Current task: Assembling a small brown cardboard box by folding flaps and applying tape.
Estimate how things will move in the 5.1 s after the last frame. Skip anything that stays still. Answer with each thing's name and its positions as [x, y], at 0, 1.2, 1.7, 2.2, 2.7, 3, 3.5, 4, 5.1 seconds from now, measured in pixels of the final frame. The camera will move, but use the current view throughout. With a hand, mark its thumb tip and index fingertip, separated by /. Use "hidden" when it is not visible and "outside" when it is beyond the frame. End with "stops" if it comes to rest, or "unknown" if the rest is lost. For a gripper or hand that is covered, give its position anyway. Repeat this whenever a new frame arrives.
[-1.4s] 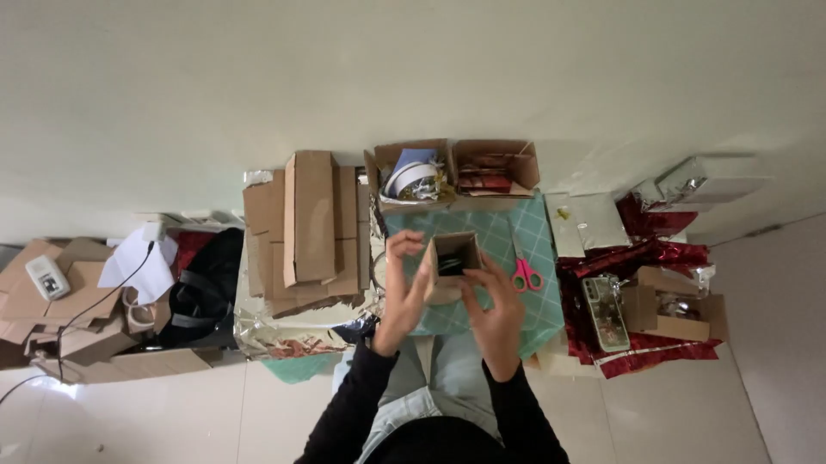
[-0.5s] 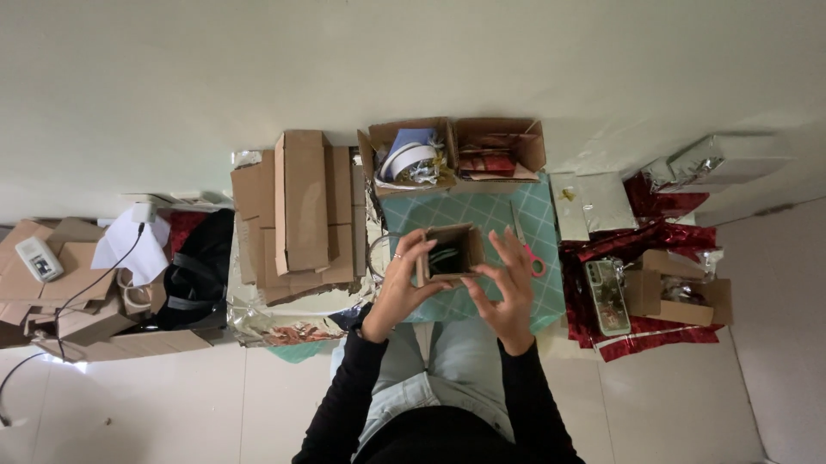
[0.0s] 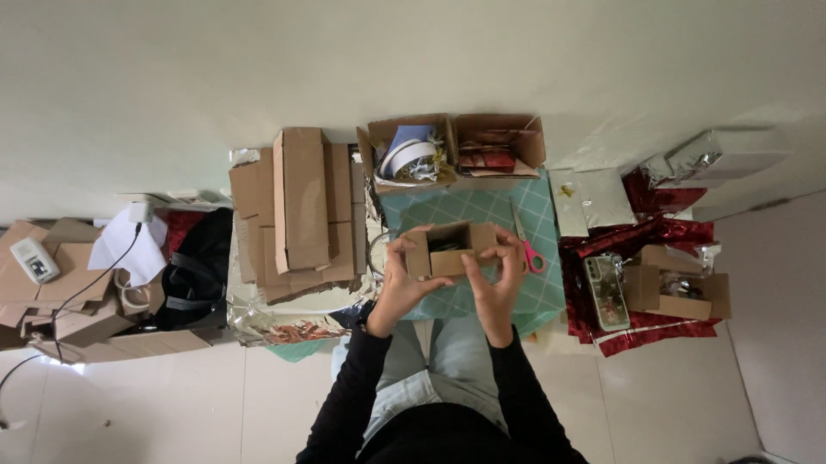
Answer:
left hand: [454, 282]/[413, 247] [419, 248]/[413, 219] [428, 257]/[435, 238] [429, 254]/[430, 237] [432, 255]/[433, 238] [427, 251]/[433, 238] [425, 251]/[439, 239] [428, 250]/[427, 226] [428, 253]/[425, 219]
right hand: [461, 254]/[481, 260] [460, 297]/[474, 265] [459, 298]/[471, 288] [459, 297]/[467, 289] [458, 296]/[463, 284] [453, 298]/[462, 286] [478, 301]/[470, 277] [466, 244]/[461, 221] [459, 247]/[459, 223]

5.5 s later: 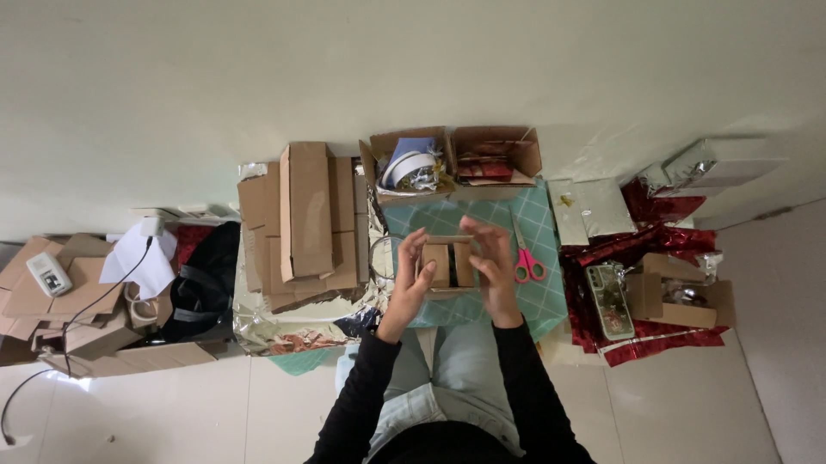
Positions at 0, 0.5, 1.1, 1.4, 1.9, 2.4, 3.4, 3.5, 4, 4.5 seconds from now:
left hand: [434, 263]/[421, 230] [436, 267]/[457, 260] [434, 269]/[456, 261] [432, 269]/[455, 263] [433, 271]/[452, 266] [429, 268]/[451, 263] [429, 267]/[449, 258] [431, 264]/[427, 235] [428, 261]/[427, 236] [421, 290]/[417, 231]
right hand: [473, 252]/[477, 227] [463, 251]/[465, 245] [461, 246]/[471, 245] [459, 244]/[470, 245] [471, 237]/[475, 241] [543, 237]/[530, 248] [535, 242]/[532, 236] [493, 245]/[495, 225] [465, 251]/[467, 233] [470, 252]/[483, 229]

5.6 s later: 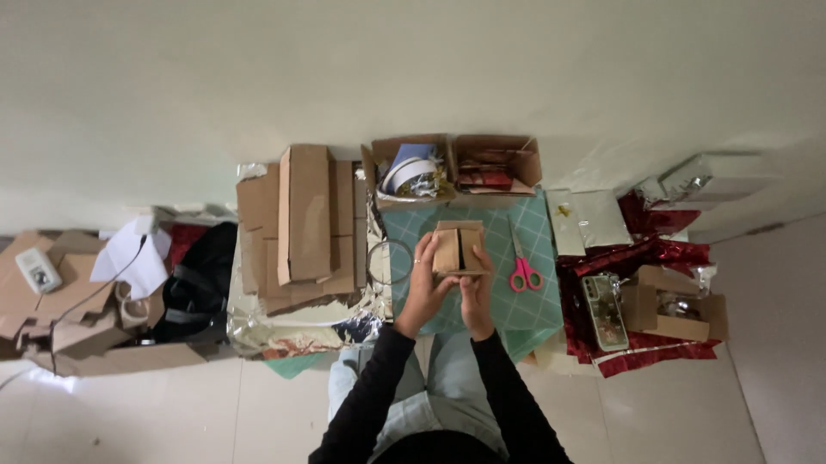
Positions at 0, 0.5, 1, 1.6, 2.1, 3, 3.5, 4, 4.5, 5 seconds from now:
small brown cardboard box: [458, 250] [458, 250] [456, 252] [459, 252] [461, 252] [461, 253] [462, 255] [463, 261] stops
left hand: [464, 280]/[437, 235] [466, 281]/[456, 235] [461, 278]/[455, 239] [456, 273]/[457, 248] [457, 273]/[456, 245] [449, 280]/[460, 247] [447, 269]/[435, 228] [444, 270]/[453, 238] [445, 259]/[450, 250] [450, 264]/[453, 250]
right hand: [470, 278]/[480, 248] [487, 269]/[467, 257] [477, 242]/[486, 214] [471, 239]/[474, 224] [468, 240]/[473, 229] [471, 245]/[476, 234] [471, 245]/[475, 233] [504, 250]/[477, 229] [476, 255]/[470, 244] [500, 262]/[470, 243]

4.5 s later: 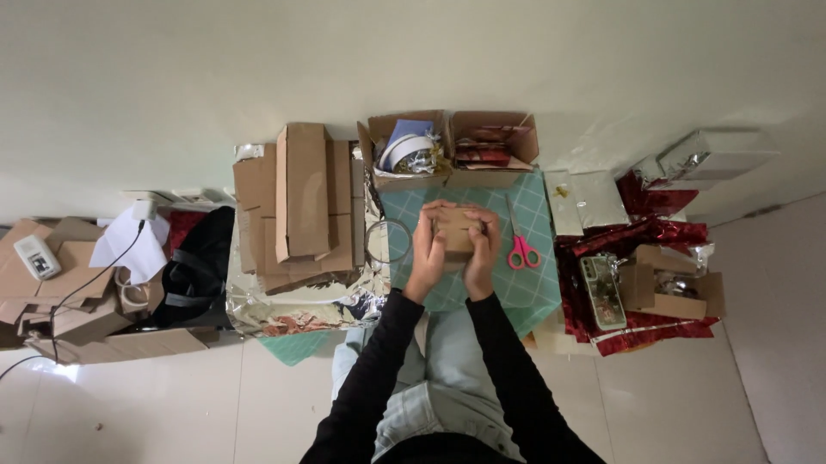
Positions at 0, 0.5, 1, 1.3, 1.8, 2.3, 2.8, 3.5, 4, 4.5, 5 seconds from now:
roll of clear tape: [387, 241] [387, 241] [387, 241] [387, 241] [387, 241] [387, 241] [387, 241] [389, 243] [407, 240] [453, 261] [473, 243]
left hand: [442, 231]/[448, 222] [448, 235]/[450, 222] [445, 239]/[453, 223] [447, 236]/[457, 225] [443, 234]/[456, 225] [449, 236]/[456, 223] [442, 237]/[453, 226] [404, 262]/[404, 260] [409, 287]/[404, 281] [442, 299]/[452, 299] [459, 288]/[427, 261]
right hand: [474, 226]/[468, 215] [498, 231]/[467, 215] [494, 228]/[468, 216] [498, 226]/[469, 217] [491, 227]/[468, 218] [492, 227]/[472, 216] [493, 230]/[475, 215] [499, 235]/[492, 198] [509, 275]/[504, 270] [477, 282]/[501, 239] [479, 281]/[521, 242]

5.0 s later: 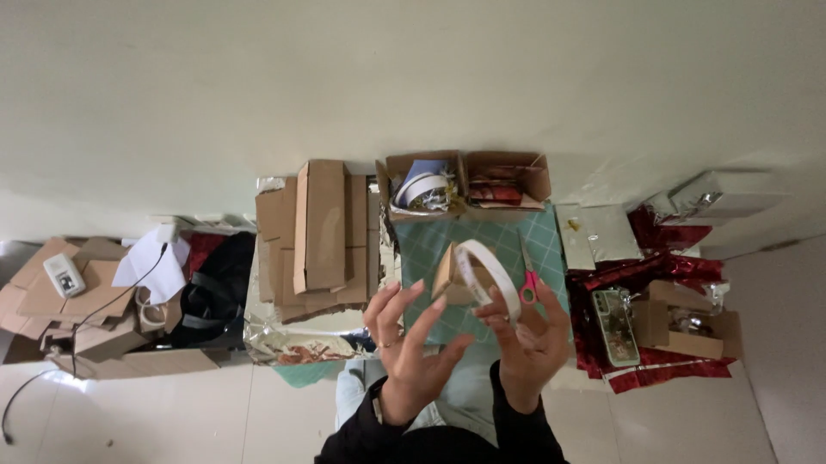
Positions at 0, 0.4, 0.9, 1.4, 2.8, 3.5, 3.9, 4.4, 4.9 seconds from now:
roll of clear tape: [488, 282] [478, 286] [474, 283] [467, 305] [475, 302] [499, 294] [499, 296] stops
left hand: [475, 331]/[445, 304] [494, 333]/[469, 292] [484, 324]/[467, 302] [447, 334]/[444, 331] [440, 312]/[439, 298] [466, 295]/[463, 288] [474, 315]/[472, 291] [462, 310]/[464, 293] [470, 311]/[468, 296]
right hand: [494, 322]/[537, 286] [479, 332]/[518, 301] [476, 325]/[504, 303] [452, 345]/[453, 339] [455, 329]/[452, 316] [473, 321]/[478, 308] stops

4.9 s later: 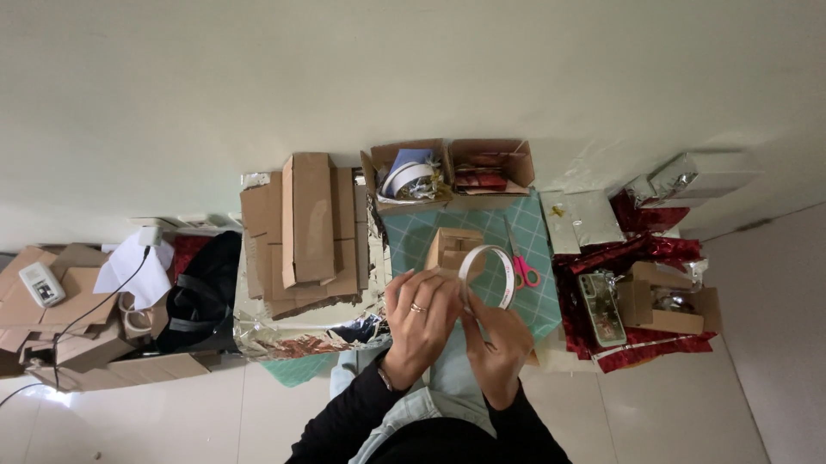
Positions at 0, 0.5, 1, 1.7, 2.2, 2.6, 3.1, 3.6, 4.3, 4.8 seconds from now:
roll of clear tape: [487, 281] [475, 288] [468, 289] [463, 305] [454, 303] [459, 306] [456, 295] [463, 305] [449, 305] [445, 306]
left hand: [459, 291]/[457, 277] [462, 290]/[463, 276] [455, 284]/[454, 281] [450, 282]/[448, 282] [446, 287]/[441, 271] [457, 302]/[451, 281] [462, 295]/[447, 258] [464, 289]/[463, 271] [442, 270]/[449, 262] [433, 268]/[439, 259]
right hand: [464, 308]/[467, 293] [462, 322]/[476, 292] [455, 319]/[464, 291] [452, 321]/[457, 291] [468, 316]/[468, 284] [461, 293]/[459, 282] [465, 277]/[459, 283] [459, 281]/[462, 285] [452, 320]/[448, 351] [446, 314]/[445, 350]

